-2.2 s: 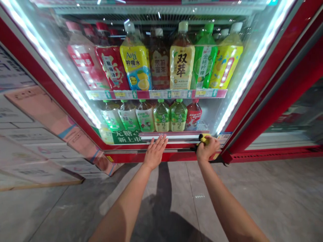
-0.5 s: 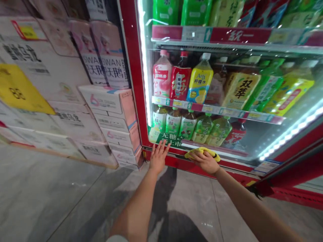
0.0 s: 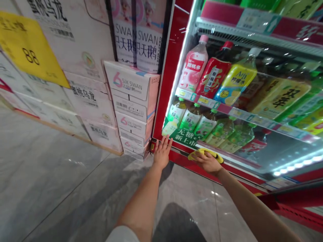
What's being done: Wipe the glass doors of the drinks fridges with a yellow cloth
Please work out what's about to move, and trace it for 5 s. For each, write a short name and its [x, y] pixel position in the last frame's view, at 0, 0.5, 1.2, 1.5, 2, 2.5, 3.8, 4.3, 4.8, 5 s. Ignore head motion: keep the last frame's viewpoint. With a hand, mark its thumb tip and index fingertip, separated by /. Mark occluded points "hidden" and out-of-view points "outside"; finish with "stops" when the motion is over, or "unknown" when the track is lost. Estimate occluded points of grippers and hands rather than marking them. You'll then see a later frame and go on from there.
yellow cloth with black trim: [206, 155] [200, 146] [187, 130] [186, 122] [181, 102] [173, 119] [184, 134] [177, 115] [180, 113] [181, 117]
left hand: [165, 152]/[172, 139] [163, 151]/[169, 137] [160, 151]/[164, 138] [158, 149]/[163, 136] [161, 150]/[166, 135] [156, 152]/[159, 138] [153, 151]/[156, 136] [155, 144]/[157, 129] stops
right hand: [195, 159]/[190, 160] [190, 150]/[184, 150] [177, 134]/[171, 130] [173, 129]/[167, 125] [165, 109]/[160, 105] [161, 127]/[156, 123] [172, 140]/[165, 136] [163, 119]/[157, 115] [169, 122]/[159, 116] [169, 123]/[162, 116]

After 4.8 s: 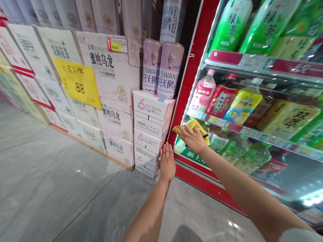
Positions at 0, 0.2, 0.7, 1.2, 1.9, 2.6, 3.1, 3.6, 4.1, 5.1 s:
yellow cloth with black trim: [194, 130] [194, 134] [206, 145] [215, 152] [252, 151] [251, 166] [278, 180] [300, 186] outside outside
left hand: [169, 160]/[170, 144] [169, 160]/[170, 144] [177, 155]/[178, 140] [189, 154]/[191, 138] [205, 158]/[208, 142] [216, 163]/[224, 148] [225, 166]/[239, 156] [235, 168]/[253, 161] [244, 173]/[269, 168] [293, 187]/[322, 183]
right hand: [183, 138]/[174, 133] [184, 140]/[177, 133] [197, 149]/[190, 143] [206, 155]/[199, 150] [238, 156]/[231, 152] [240, 169]/[233, 163] [265, 179]/[256, 175] [287, 184]/[276, 178] outside/[309, 182] outside

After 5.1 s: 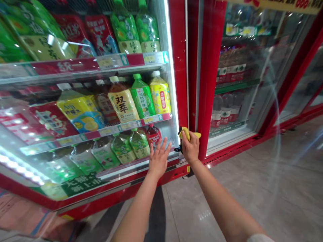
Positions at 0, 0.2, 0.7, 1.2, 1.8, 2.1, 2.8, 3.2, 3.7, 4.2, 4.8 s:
yellow cloth with black trim: [189, 134] [189, 132] [182, 124] [175, 126] [155, 141] [157, 134] [144, 149] [128, 150] [112, 157] [91, 162] [73, 172]
left hand: [165, 157]/[171, 143] [158, 160]/[166, 146] [146, 159]/[153, 144] [142, 160]/[146, 145] [131, 165]/[131, 149] [124, 169]/[123, 153] [118, 172]/[114, 157] [111, 175]/[107, 161] [95, 182]/[88, 168] [78, 190]/[69, 175] [54, 206]/[49, 186]
right hand: [185, 138]/[182, 131] [186, 135]/[181, 129] [179, 131]/[175, 125] [171, 132]/[169, 124] [153, 145]/[145, 140] [157, 140]/[150, 135] [141, 153]/[134, 149] [127, 156]/[117, 150] [110, 160]/[98, 156] [86, 167]/[71, 164] [59, 185]/[43, 184]

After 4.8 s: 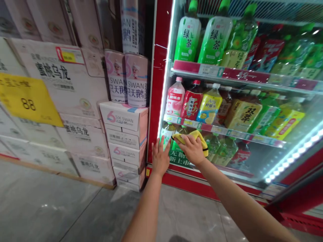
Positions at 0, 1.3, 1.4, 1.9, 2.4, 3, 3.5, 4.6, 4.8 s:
yellow cloth with black trim: [193, 140] [169, 115] [172, 108] [186, 119] [202, 132] [217, 122] [233, 124] [276, 144] [297, 135]
left hand: [165, 155]/[171, 140] [155, 149]/[155, 132] [155, 149]/[155, 132] [160, 148]/[160, 131] [172, 145]/[173, 127] [190, 142]/[192, 124] [202, 142]/[205, 126] [236, 152]/[251, 140] [241, 151]/[265, 143]
right hand: [180, 143]/[173, 137] [156, 120]/[152, 117] [158, 116]/[154, 111] [173, 124]/[167, 116] [191, 133]/[185, 125] [207, 128]/[199, 120] [226, 132]/[219, 123] [273, 146]/[269, 135] [289, 144]/[285, 132]

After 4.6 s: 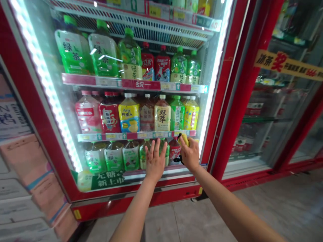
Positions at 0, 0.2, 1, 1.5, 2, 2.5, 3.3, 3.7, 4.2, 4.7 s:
yellow cloth with black trim: [186, 141] [196, 129] [212, 125] [210, 128] [208, 121] [201, 127] [189, 131] [184, 129] [174, 134] [166, 132]
left hand: [162, 157]/[167, 143] [165, 154]/[177, 142] [166, 136]/[181, 122] [163, 135]/[176, 121] [164, 137]/[174, 121] [166, 139]/[176, 122] [153, 139]/[163, 122] [150, 141]/[159, 124] [140, 144]/[149, 127] [127, 146]/[136, 130]
right hand: [185, 143]/[180, 134] [194, 137]/[189, 129] [208, 134]/[209, 123] [207, 134]/[208, 127] [206, 126]/[205, 117] [199, 129]/[196, 122] [188, 133]/[186, 126] [183, 133]/[181, 126] [172, 137]/[167, 130] [164, 136]/[159, 131]

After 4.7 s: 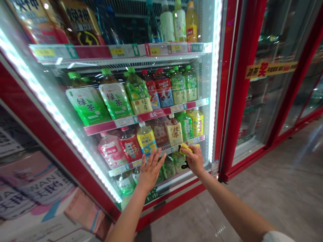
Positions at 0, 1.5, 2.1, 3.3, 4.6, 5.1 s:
yellow cloth with black trim: [187, 148] [161, 151] [137, 161] [103, 163] [100, 164] [114, 159]
left hand: [158, 168]/[165, 155] [122, 187]/[127, 171] [97, 202]/[110, 181] [70, 235]/[69, 210] [69, 221]/[64, 197] [83, 204]/[72, 183]
right hand: [187, 152]/[181, 148] [157, 160]/[146, 157] [134, 170]/[124, 167] [85, 186]/[73, 185] [98, 178]/[82, 177] [109, 173]/[91, 171]

